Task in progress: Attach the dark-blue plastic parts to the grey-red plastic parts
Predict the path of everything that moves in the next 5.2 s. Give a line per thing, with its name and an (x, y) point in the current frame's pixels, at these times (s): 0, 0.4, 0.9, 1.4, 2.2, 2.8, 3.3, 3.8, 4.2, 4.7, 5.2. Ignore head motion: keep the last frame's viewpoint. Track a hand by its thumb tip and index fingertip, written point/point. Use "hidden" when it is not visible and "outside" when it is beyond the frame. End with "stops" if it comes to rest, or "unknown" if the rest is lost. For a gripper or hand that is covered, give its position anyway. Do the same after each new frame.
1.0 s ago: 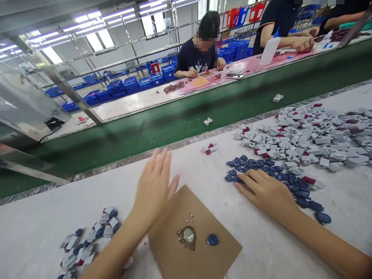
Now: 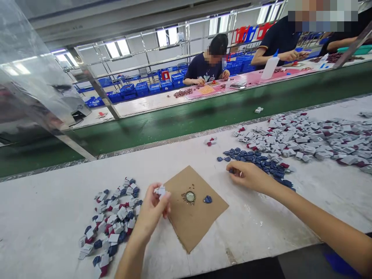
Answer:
grey-red plastic part: (160, 191) (154, 216) (156, 213) (162, 218) (166, 222) (186, 229) (185, 222) hidden hidden hidden hidden
dark-blue plastic part: (232, 170) (193, 190) (185, 198) (181, 199) (171, 213) (196, 230) (192, 225) hidden hidden hidden hidden
grey-red plastic part: (259, 110) (259, 110) (259, 110) (259, 110) (259, 110) (259, 110) (259, 110) (259, 110) (226, 118) (187, 128) (168, 184)
dark-blue plastic part: hidden hidden hidden hidden hidden hidden hidden hidden hidden (222, 159) (200, 192)
left hand: (171, 189)/(165, 186) (154, 209)/(161, 203) (161, 212)/(160, 202) (171, 220)/(169, 213) (177, 223)/(172, 215) (193, 236)/(193, 228) (181, 231)/(186, 214) unknown
right hand: (231, 173)/(227, 173) (196, 192)/(190, 190) (190, 196)/(182, 195) (181, 197)/(182, 195) (179, 215)/(170, 212) (184, 199)/(175, 204) (211, 185)/(197, 190) (221, 159)/(219, 161) (227, 158)/(219, 157) (222, 161)/(216, 159) (200, 194)/(195, 191)

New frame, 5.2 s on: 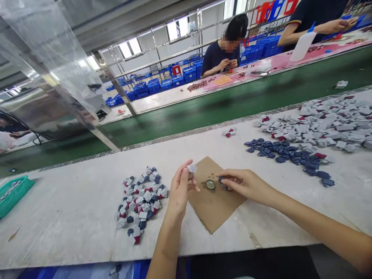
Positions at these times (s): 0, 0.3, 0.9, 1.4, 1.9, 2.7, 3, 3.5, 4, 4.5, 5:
grey-red plastic part: (191, 169) (185, 183) (178, 193) (188, 197) (193, 200) (195, 207) (199, 206) (215, 209) hidden hidden hidden
dark-blue plastic part: (221, 179) (209, 182) (208, 184) (206, 181) (203, 193) (203, 202) (206, 205) (225, 210) (173, 197) hidden hidden
grey-red plastic part: (341, 84) (341, 84) (341, 84) (341, 84) (341, 84) (341, 84) (341, 84) (341, 84) (341, 84) (341, 84) (272, 91)
left hand: (188, 167)/(193, 162) (181, 181)/(187, 179) (182, 196)/(180, 193) (197, 199)/(192, 194) (203, 205)/(198, 198) (202, 212)/(202, 204) (207, 212)/(207, 206) (213, 218)/(214, 205) (167, 199)/(164, 186) (246, 112)/(245, 104) (262, 101)/(259, 99)
right hand: (222, 180)/(216, 179) (211, 182)/(209, 181) (213, 181)/(209, 186) (205, 180)/(205, 181) (206, 194)/(204, 193) (211, 206)/(209, 211) (211, 203)/(208, 208) (223, 170)/(204, 179) (249, 153)/(247, 151) (253, 146)/(249, 147) (258, 137)/(250, 139)

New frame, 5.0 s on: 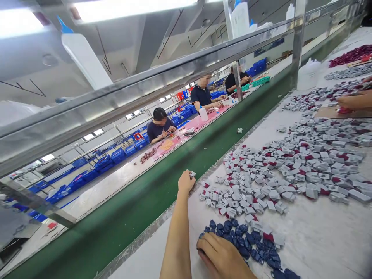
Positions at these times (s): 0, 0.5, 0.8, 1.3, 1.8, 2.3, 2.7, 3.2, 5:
dark-blue plastic part: hidden (200, 275) outside outside outside hidden hidden hidden hidden
left hand: (196, 174)/(193, 171) outside unknown
right hand: (204, 248)/(198, 252) outside outside outside outside unknown

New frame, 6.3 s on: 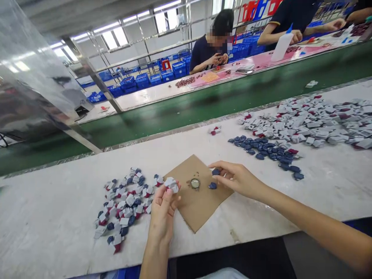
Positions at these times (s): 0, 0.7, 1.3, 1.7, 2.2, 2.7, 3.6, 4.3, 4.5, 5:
grey-red plastic part: (171, 184) (141, 194) (145, 194) (144, 193) (139, 192) (142, 193) (176, 190) (196, 192) (200, 180) hidden
dark-blue plastic part: (216, 172) (192, 182) (191, 185) (194, 184) (179, 191) (182, 197) (206, 210) (217, 217) (206, 200) hidden
left hand: (173, 188)/(171, 182) (166, 201)/(167, 196) (170, 203)/(168, 196) (170, 201)/(168, 195) (174, 201)/(173, 196) (178, 205)/(173, 199) (195, 196)/(202, 190) (202, 207)/(206, 193) (198, 195)/(203, 187) unknown
right hand: (214, 176)/(209, 171) (194, 183)/(189, 182) (194, 184)/(189, 184) (198, 183)/(192, 183) (178, 193)/(181, 192) (184, 202)/(185, 203) (194, 161)/(185, 182) (239, 176)/(197, 198) (217, 165)/(191, 188) (257, 156)/(258, 151)

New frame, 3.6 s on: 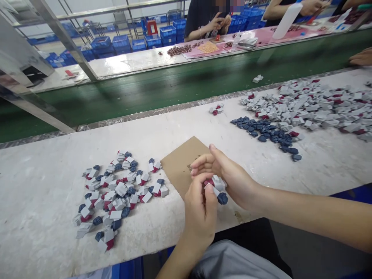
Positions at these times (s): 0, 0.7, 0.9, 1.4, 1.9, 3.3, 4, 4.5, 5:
grey-red plastic part: (216, 184) (234, 196) (222, 179) hidden hidden hidden hidden hidden hidden
dark-blue plastic part: (223, 198) (238, 206) (221, 186) hidden hidden hidden hidden hidden hidden
grey-red plastic part: (257, 78) (257, 78) (257, 78) (257, 78) (257, 78) (169, 182) (184, 197) (195, 198) (198, 198)
dark-blue plastic part: hidden hidden hidden hidden hidden (197, 167) (198, 174) (204, 192) (209, 194)
left hand: (208, 183)/(215, 175) (217, 195)/(223, 179) (211, 181)/(215, 171) unknown
right hand: (209, 142)/(195, 167) (303, 160)/(228, 190) (248, 146)/(209, 175) (265, 136)/(263, 132) (256, 130)/(252, 133) (203, 165)/(194, 167) (198, 177)/(194, 170) (207, 196)/(204, 189) (214, 199)/(211, 200)

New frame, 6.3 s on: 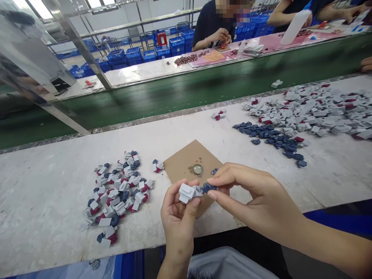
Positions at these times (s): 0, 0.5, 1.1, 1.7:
grey-red plastic part: (188, 193) (197, 197) (211, 188) (215, 185)
dark-blue plastic part: (208, 188) (206, 191) (222, 190) (227, 188)
left hand: (198, 195)/(184, 182) (205, 199)/(197, 188) (221, 194)/(213, 181) (224, 189)/(217, 179)
right hand: (212, 192)/(209, 189) (211, 194)/(206, 199) (202, 137)/(188, 174) (224, 141)/(207, 165)

